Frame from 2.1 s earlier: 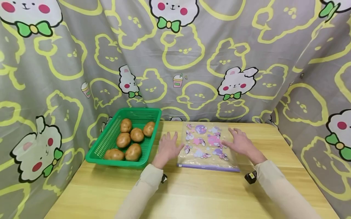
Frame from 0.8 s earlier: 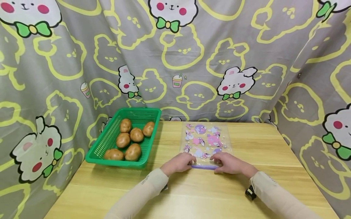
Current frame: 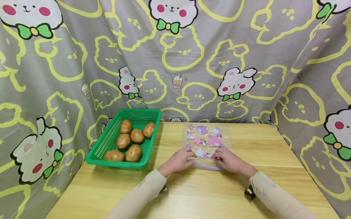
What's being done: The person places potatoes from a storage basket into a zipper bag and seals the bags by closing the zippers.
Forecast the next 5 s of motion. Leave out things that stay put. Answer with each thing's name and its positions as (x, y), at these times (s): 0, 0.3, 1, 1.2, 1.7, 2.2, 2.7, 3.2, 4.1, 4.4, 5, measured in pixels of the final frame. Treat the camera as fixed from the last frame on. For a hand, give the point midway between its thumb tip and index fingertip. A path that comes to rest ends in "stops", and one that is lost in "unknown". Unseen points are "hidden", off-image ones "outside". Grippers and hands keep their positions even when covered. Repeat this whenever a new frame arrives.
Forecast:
clear zipper bag with purple cartoon print: (207, 145) (207, 144) (207, 140) (209, 139) (209, 138) (210, 139) (213, 144) (216, 151) stops
left hand: (196, 162) (196, 161) (194, 150) (192, 146) (191, 143) (192, 142) (193, 139) (195, 140) (196, 137) (196, 137) (193, 137)
right hand: (214, 161) (214, 159) (213, 158) (213, 156) (210, 151) (205, 154) (201, 152) (196, 149) (196, 146) stops

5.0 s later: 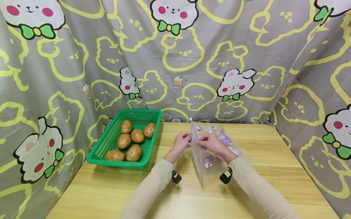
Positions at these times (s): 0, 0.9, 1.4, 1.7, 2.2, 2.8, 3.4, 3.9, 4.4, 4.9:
clear zipper bag with purple cartoon print: (217, 151) (213, 144) (214, 143) (213, 141) (213, 139) (216, 138) (216, 139) stops
left hand: (193, 137) (192, 144) (191, 144) (189, 142) (186, 139) (185, 138) (184, 140) (185, 139) (190, 140) (181, 129)
right hand: (198, 145) (208, 135) (212, 132) (212, 131) (215, 129) (221, 127) (222, 127) (223, 128) (217, 130) (215, 130)

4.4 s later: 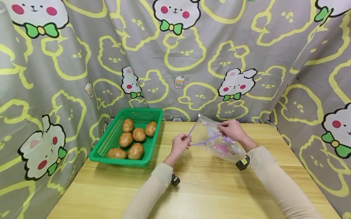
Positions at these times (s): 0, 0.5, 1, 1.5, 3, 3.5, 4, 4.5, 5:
left hand: (191, 139) (183, 128) (154, 114) (147, 122) (140, 131) (139, 132) (140, 134) (141, 132) (141, 128)

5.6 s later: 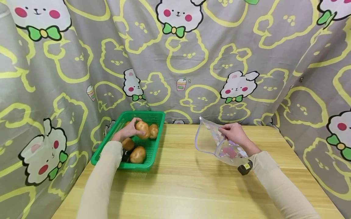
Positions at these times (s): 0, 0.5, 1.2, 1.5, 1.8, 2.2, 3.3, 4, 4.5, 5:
brown potato: (142, 130) (150, 121) (172, 123) (179, 124) (186, 125) (192, 128) (206, 135) (208, 139) (213, 138) (214, 140)
left hand: (143, 127) (151, 118) (173, 119) (178, 120) (185, 121) (191, 123) (205, 133) (209, 137) (207, 135) (194, 125)

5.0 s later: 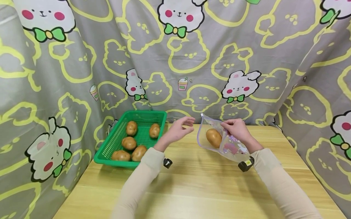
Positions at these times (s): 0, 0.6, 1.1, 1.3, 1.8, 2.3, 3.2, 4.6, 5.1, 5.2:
brown potato: (155, 131) (155, 131) (155, 131) (155, 131) (154, 130) (154, 130) (153, 132) (151, 134) (150, 127) (150, 125)
left hand: (195, 125) (163, 116) (157, 124) (155, 125) (155, 126) (155, 128) (153, 129) (152, 132) (150, 125) (150, 124)

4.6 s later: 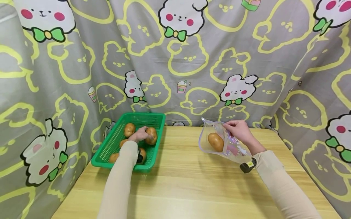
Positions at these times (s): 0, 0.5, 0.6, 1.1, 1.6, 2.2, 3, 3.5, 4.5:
brown potato: (151, 136) (149, 129) (149, 127) (155, 121) (173, 122) (193, 129) (212, 142) (213, 143) (223, 145)
left hand: (151, 134) (149, 127) (149, 126) (158, 120) (173, 119) (192, 126) (212, 139) (212, 142) (209, 141)

